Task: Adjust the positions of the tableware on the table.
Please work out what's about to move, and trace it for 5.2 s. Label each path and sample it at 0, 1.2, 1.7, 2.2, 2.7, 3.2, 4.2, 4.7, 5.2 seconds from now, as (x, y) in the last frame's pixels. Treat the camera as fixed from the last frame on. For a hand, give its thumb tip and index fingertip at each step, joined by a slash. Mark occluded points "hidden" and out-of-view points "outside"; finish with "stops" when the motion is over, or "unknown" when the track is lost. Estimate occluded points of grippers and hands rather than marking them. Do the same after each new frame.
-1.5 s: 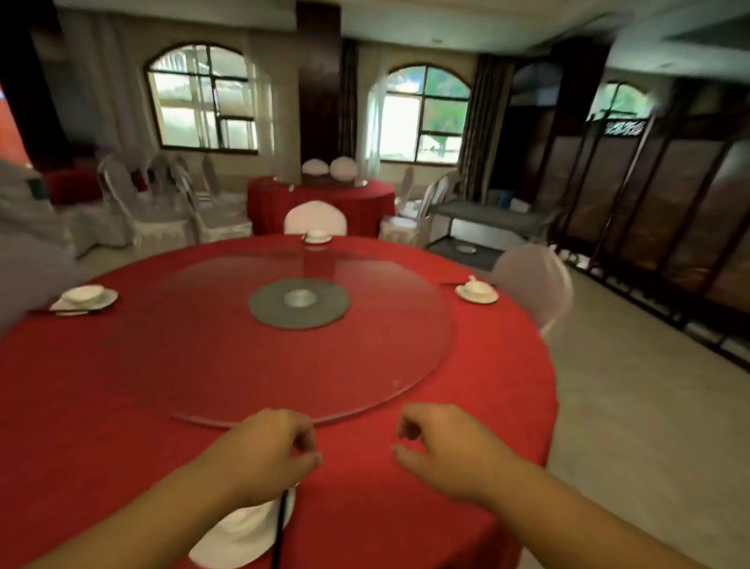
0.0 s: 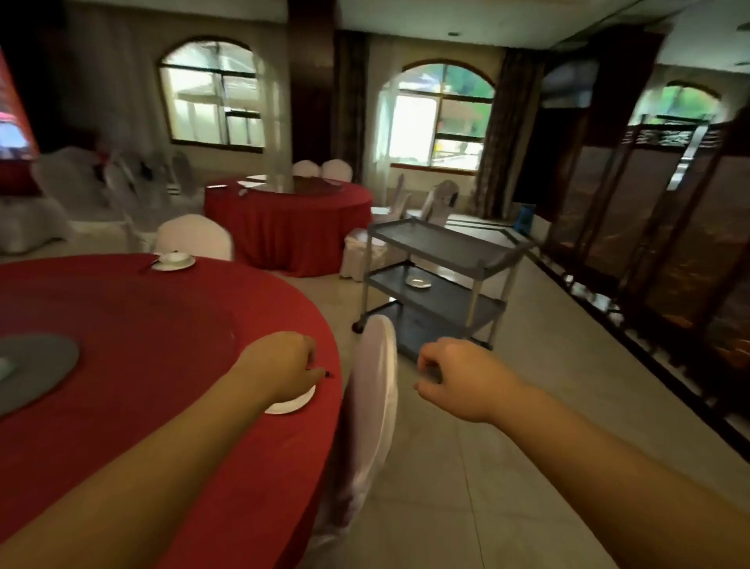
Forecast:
pair of black chopsticks: (286, 374) (286, 374) (286, 374) (286, 374) (291, 378) (298, 370) (307, 363) stops
left hand: (325, 364)/(310, 361) (284, 359)/(286, 369) (270, 416)/(270, 423) (273, 414)/(267, 411) (273, 415)/(265, 412) (273, 414)/(266, 411) (274, 414)/(268, 411) (273, 421)/(267, 417) (273, 422)/(267, 418)
right hand: (411, 375)/(420, 370) (313, 310)/(313, 311) (305, 357)/(302, 357) (302, 372)/(280, 365) (306, 378)/(274, 372) (308, 373)/(275, 370) (293, 367)/(285, 370) stops

